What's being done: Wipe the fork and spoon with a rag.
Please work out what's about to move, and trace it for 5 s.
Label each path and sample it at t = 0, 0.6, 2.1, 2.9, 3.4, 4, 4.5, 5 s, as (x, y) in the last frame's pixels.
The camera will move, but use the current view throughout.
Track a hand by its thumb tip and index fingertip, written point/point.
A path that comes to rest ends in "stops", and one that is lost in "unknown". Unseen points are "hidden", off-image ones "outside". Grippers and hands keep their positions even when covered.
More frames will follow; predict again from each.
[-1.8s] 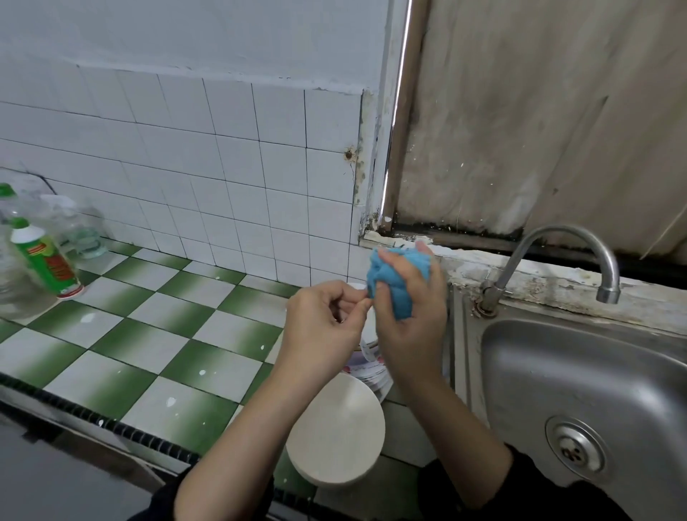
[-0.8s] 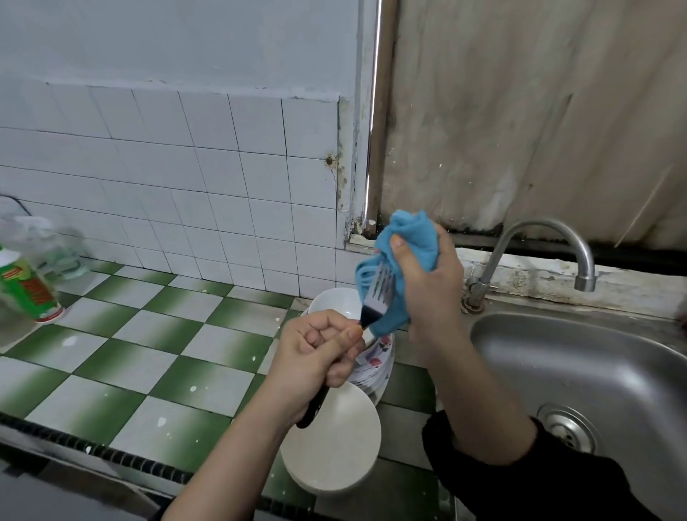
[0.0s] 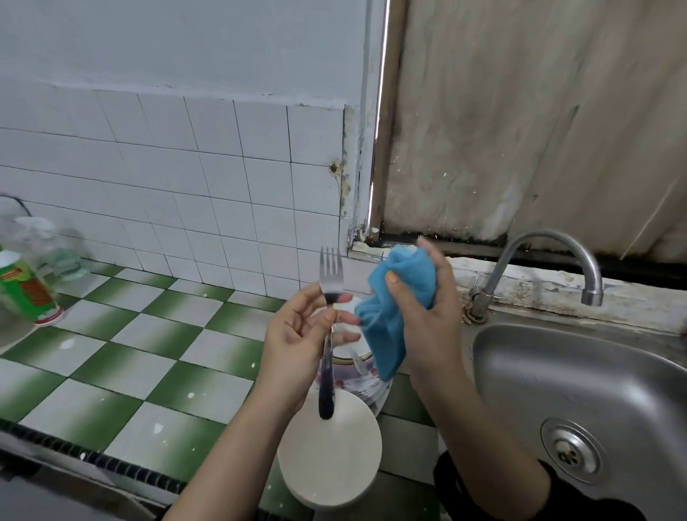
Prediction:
blue rag: (393, 303) (363, 329) (547, 366) outside outside outside outside outside
metal fork: (328, 331) (351, 341) (524, 271) outside outside outside outside outside
left hand: (329, 309)/(340, 293) (348, 284)/(358, 289) (464, 234)/(475, 240) (671, 231)/outside outside outside outside outside
right hand: (390, 273)/(416, 238) (333, 342)/(358, 286) (525, 370)/(536, 299) outside outside outside outside outside

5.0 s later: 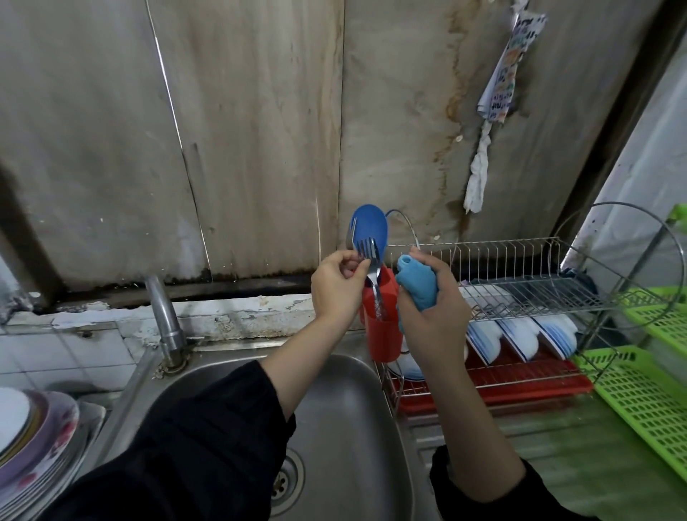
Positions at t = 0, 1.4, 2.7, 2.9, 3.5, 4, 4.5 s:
blue rag: (415, 281) (187, 376) outside outside outside outside outside
metal fork: (376, 284) (337, 283) hidden hidden hidden hidden hidden
left hand: (367, 261)/(361, 257) (138, 390)/(139, 356) outside outside outside outside outside
right hand: (395, 285)/(410, 256) (183, 399)/(165, 348) outside outside outside outside outside

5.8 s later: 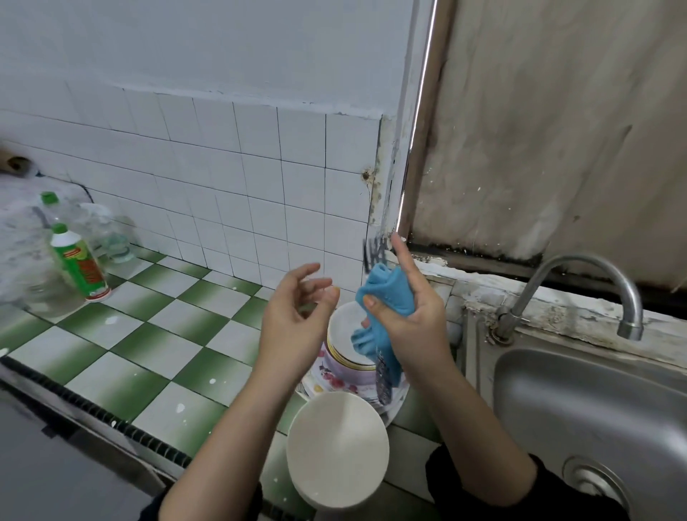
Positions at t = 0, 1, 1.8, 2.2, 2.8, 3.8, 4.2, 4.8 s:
blue rag: (383, 312) (395, 338) (349, 334) (406, 291) (373, 268) (418, 263) (358, 306) (328, 342)
metal fork: (379, 317) (321, 283) (316, 274) (306, 277) (333, 294) (323, 295) (310, 288) (275, 241)
left hand: (331, 288)/(322, 265) (294, 241)/(262, 219) (303, 251)/(290, 224) (297, 253)/(296, 224) (330, 290)/(346, 238) (326, 272)/(336, 243) (302, 246)/(321, 243) (254, 202)/(275, 192)
right hand: (363, 297)/(392, 233) (368, 339)/(399, 246) (335, 349)/(353, 264) (387, 271)/(436, 218) (353, 250)/(383, 213) (410, 226)/(420, 220) (338, 286)/(360, 265) (308, 333)/(322, 288)

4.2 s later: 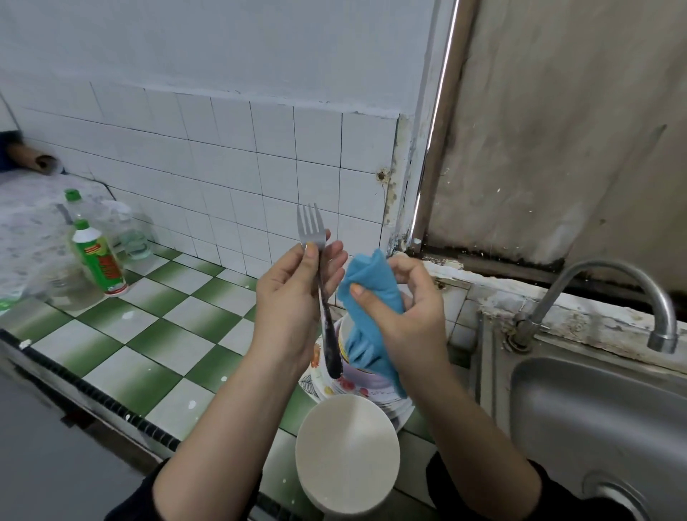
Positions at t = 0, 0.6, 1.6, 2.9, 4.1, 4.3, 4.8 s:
blue rag: (371, 309) (339, 347) (535, 404) outside outside outside outside
metal fork: (322, 290) (287, 243) (440, 335) outside outside outside outside
left hand: (315, 247)/(334, 244) (267, 202)/(288, 192) (455, 276)/(467, 279) outside outside outside outside
right hand: (351, 288)/(374, 267) (320, 336)/(334, 290) (497, 381)/(499, 344) outside outside outside outside

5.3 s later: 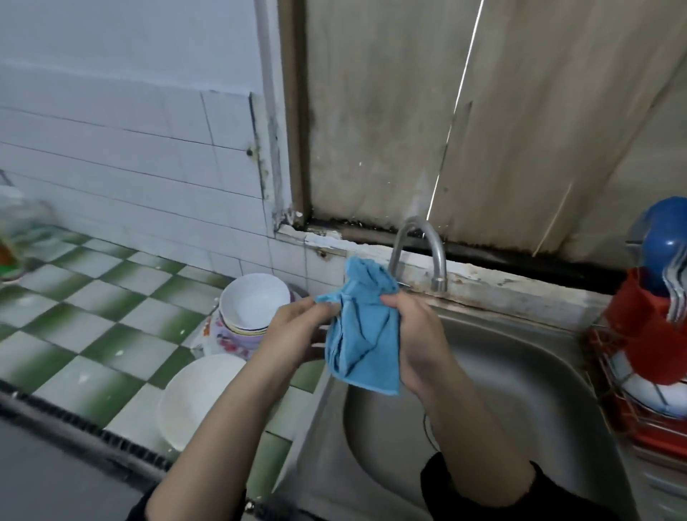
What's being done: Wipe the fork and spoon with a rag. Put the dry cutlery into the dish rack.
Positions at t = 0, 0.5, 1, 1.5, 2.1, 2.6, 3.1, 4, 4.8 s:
blue rag: (363, 325) (265, 328) (284, 336) (278, 316) (326, 307) (292, 278) (311, 268) (357, 265) (370, 276)
white bowl with blue stripes: (255, 301) (255, 301) (255, 301) (255, 301) (254, 302) (249, 298) (254, 257) (352, 310) (335, 245)
left hand: (336, 309)/(347, 309) (248, 316)/(248, 307) (218, 327)/(235, 314) (242, 331)/(253, 323) (230, 329)/(229, 335) (247, 284)/(252, 262) (222, 234)/(227, 224) (340, 268)/(353, 249) (277, 215)/(283, 197)
right hand: (378, 303)/(361, 296) (266, 315)/(264, 290) (277, 321)/(271, 317) (271, 318)/(263, 298) (270, 317)/(270, 311) (281, 267)/(288, 247) (309, 240)/(312, 234) (337, 264)/(342, 219) (360, 265)/(373, 225)

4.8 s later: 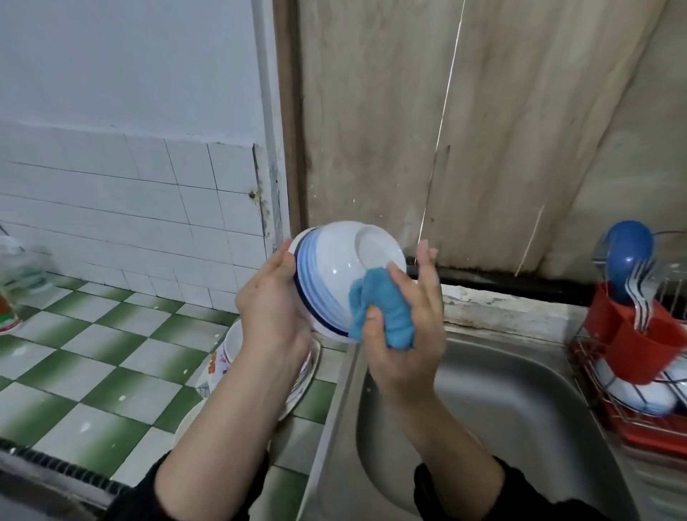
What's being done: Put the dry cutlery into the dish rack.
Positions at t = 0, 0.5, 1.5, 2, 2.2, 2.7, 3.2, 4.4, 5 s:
blue rag: (382, 305) (388, 283) (390, 325) (345, 258) (394, 266) (393, 269) (362, 335) (401, 266) (356, 299)
white bowl with blue stripes: (343, 279) (323, 283) (343, 292) (364, 357) (361, 328) (354, 318) (333, 275) (339, 305) (328, 325)
left hand: (296, 257)/(299, 241) (278, 259)/(278, 242) (299, 276)/(304, 264) (351, 308)/(368, 301) (320, 288)/(331, 277) (308, 277)/(319, 272) (262, 252)/(267, 247) (287, 258)/(296, 258) (280, 278)/(275, 247)
right hand: (373, 296)/(382, 263) (378, 275)/(377, 258) (391, 317)/(420, 277) (338, 264)/(335, 230) (393, 256)/(389, 236) (391, 253)/(381, 236) (349, 331)/(370, 305) (394, 245)/(378, 235) (341, 275)/(333, 261)

